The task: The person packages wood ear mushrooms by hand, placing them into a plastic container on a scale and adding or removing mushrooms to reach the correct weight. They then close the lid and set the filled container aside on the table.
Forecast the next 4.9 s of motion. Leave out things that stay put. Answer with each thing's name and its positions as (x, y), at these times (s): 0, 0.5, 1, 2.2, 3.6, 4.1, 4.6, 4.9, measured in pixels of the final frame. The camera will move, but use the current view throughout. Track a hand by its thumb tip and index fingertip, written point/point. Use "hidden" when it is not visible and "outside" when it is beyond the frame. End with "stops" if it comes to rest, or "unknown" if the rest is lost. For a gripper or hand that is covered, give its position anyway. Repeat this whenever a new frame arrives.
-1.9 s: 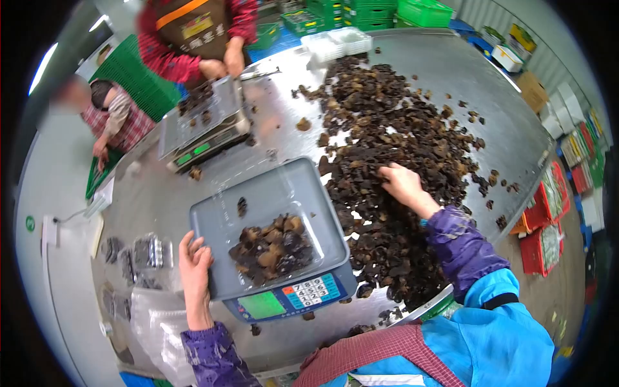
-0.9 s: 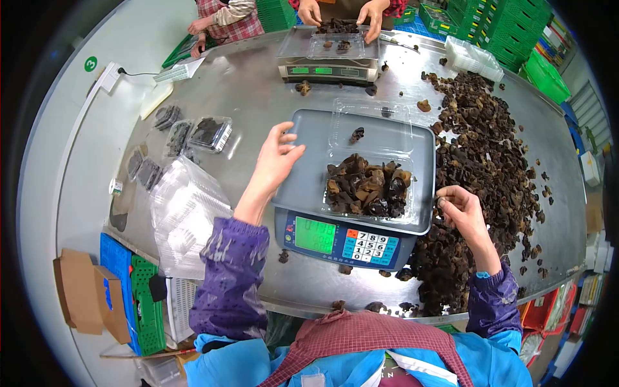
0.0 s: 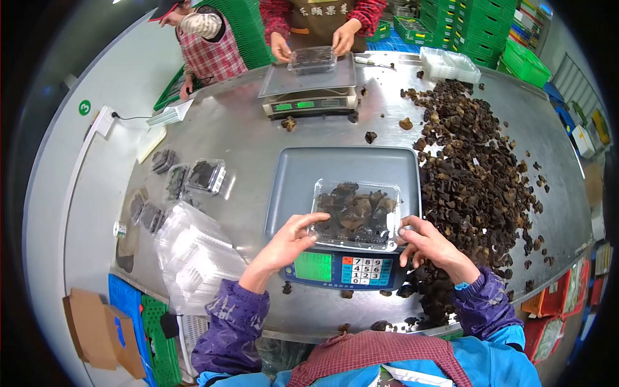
clear plastic clamshell container: (355, 213) (354, 200) (205, 177) stops
handful of wood ear mushrooms: hidden hidden hidden hidden hidden (453, 267) (457, 252) (338, 206)
left hand: (314, 236)/(325, 217) (304, 226)/(306, 204) (212, 239)/(194, 214) (191, 305)/(188, 290) (410, 299)/(423, 262) (446, 283)/(454, 247) (442, 266)/(455, 226) (336, 224)/(329, 179)
right hand: (401, 232)/(399, 231) (390, 230)/(393, 209) (394, 271)/(390, 262) (440, 226)/(441, 227) (486, 304)/(497, 280) (452, 283)/(464, 249) (452, 268)/(468, 229) (349, 223)/(349, 178)

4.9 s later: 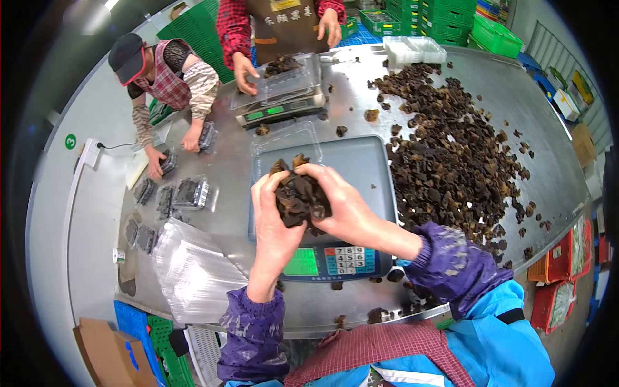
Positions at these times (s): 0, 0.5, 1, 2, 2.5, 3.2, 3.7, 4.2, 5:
clear plastic clamshell container: (285, 179) (285, 179) (285, 179) (285, 179) (328, 207) (326, 181) (213, 176) stops
handful of wood ear mushrooms: (301, 197) (326, 200) (319, 203) (319, 203) (324, 205) (323, 179) (213, 176) stops
left hand: (303, 215)/(287, 173) (315, 226)/(303, 175) (269, 238)/(252, 203) (281, 178)/(272, 167) (273, 198)/(288, 192) (275, 225)/(266, 201) (191, 265)/(170, 243) (188, 313)/(184, 306) (173, 275)/(166, 268)
right hand: (315, 212)/(305, 169) (352, 201)/(335, 178) (429, 209)/(430, 200) (389, 184)/(387, 175) (374, 205)/(373, 203) (353, 212)/(355, 199) (370, 243)/(365, 234) (391, 269)/(388, 261) (432, 200)/(441, 182)

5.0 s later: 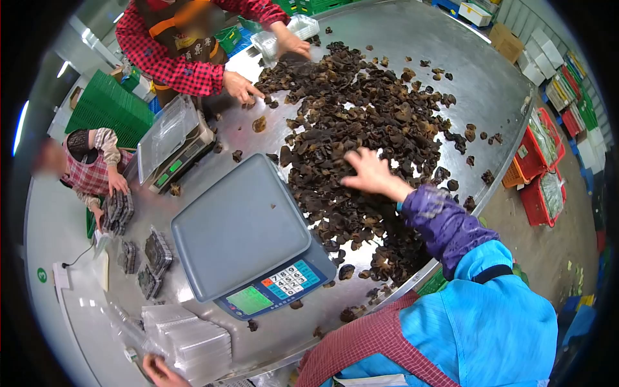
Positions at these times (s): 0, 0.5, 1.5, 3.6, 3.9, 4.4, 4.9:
clear plastic clamshell container: (133, 334) (217, 240) stops
handful of wood ear mushrooms: hidden hidden (353, 224) hidden (215, 242) stops
left hand: (158, 359)/(151, 355) (260, 289)/(251, 268) (353, 242)/(335, 205) (261, 382)/(252, 381) (261, 375)/(251, 370) (228, 333)/(219, 323) (205, 265)/(190, 251)
right hand: (348, 182)/(351, 158) (393, 245)/(380, 219) (361, 241)/(346, 198) (202, 302)/(184, 293) (205, 305)/(189, 304) (316, 232)/(306, 223) (263, 226)/(252, 207)

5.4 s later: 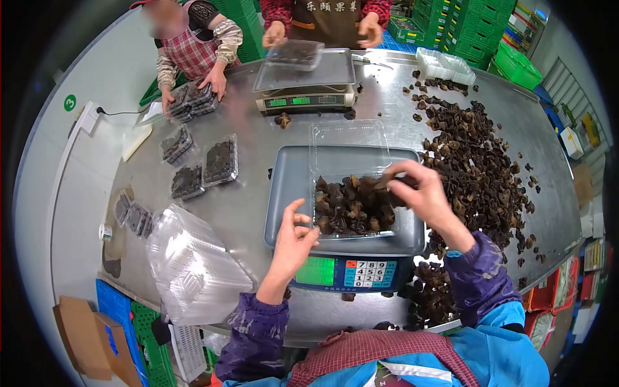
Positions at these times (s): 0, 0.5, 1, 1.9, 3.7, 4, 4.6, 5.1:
clear plastic clamshell container: (354, 203) (354, 203) (354, 203) (353, 200) (221, 160) stops
clear plastic clamshell container: hidden hidden hidden hidden (191, 225) (329, 207) stops
handful of wood ear mushrooms: (353, 206) (353, 206) (353, 206) (353, 199) (220, 159) stops
handful of wood ear mushrooms: hidden hidden hidden hidden hidden hidden (453, 272) (454, 247)
left hand: (316, 233)/(303, 202) (295, 214)/(282, 188) (322, 189)/(298, 160) (321, 234)/(320, 210) (212, 279)/(205, 269) (336, 263)/(346, 241) (439, 288)/(456, 249) (444, 264)/(454, 223)
right hand: (392, 184)/(388, 174) (462, 211)/(465, 189) (388, 217)/(390, 208) (397, 224)/(398, 214) (429, 251)/(429, 233) (443, 291)/(447, 269) (451, 289)/(465, 252) (456, 265)/(467, 225)

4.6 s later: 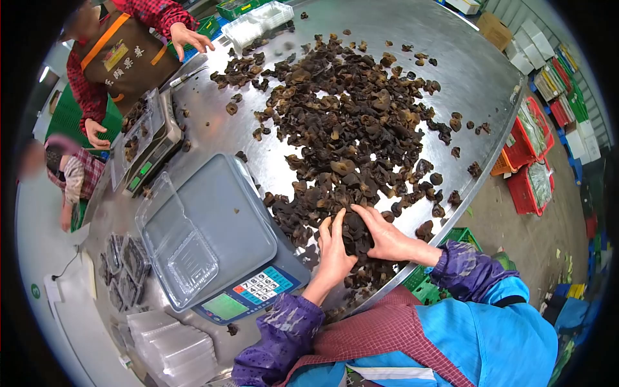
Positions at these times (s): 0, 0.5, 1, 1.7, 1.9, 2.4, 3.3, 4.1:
clear plastic clamshell container: (187, 261) (187, 261) (187, 261) (187, 261) (187, 261) (193, 252) (195, 251) (182, 257)
handful of wood ear mushrooms: (356, 233) (283, 246) (177, 266) (176, 274) (176, 274) (176, 274) (176, 274) (184, 258)
left hand: (354, 256)/(340, 210) (292, 264)/(260, 223) (189, 284)/(156, 254) (170, 312)/(151, 294) (174, 312)/(152, 293) (197, 295)/(163, 272) (173, 288)/(148, 271) (125, 253)/(137, 230)
right hand: (370, 249)/(356, 205) (309, 258)/(275, 216) (198, 262)/(167, 245) (352, 201)/(338, 188) (343, 188)/(336, 182) (202, 252)/(191, 247) (278, 195)/(264, 178) (223, 233)/(217, 225)

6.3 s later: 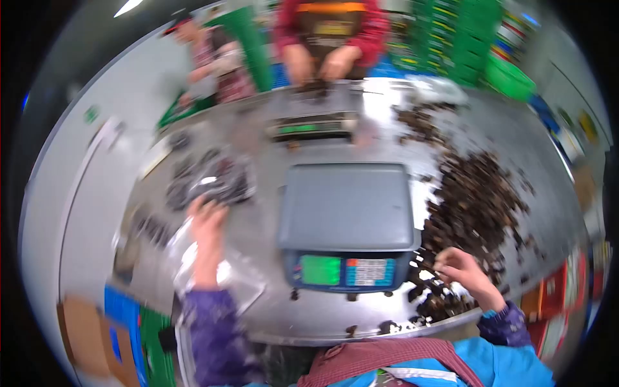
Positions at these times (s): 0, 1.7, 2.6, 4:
handful of wood ear mushrooms: hidden hidden (432, 250) (331, 209)
left hand: (218, 212)/(205, 194) (213, 258)/(200, 240) (434, 276)/(427, 238) (336, 228)/(327, 190)
right hand: (440, 267)/(439, 262) (469, 217)/(473, 202) (440, 259)/(441, 240) (343, 225)/(337, 189)

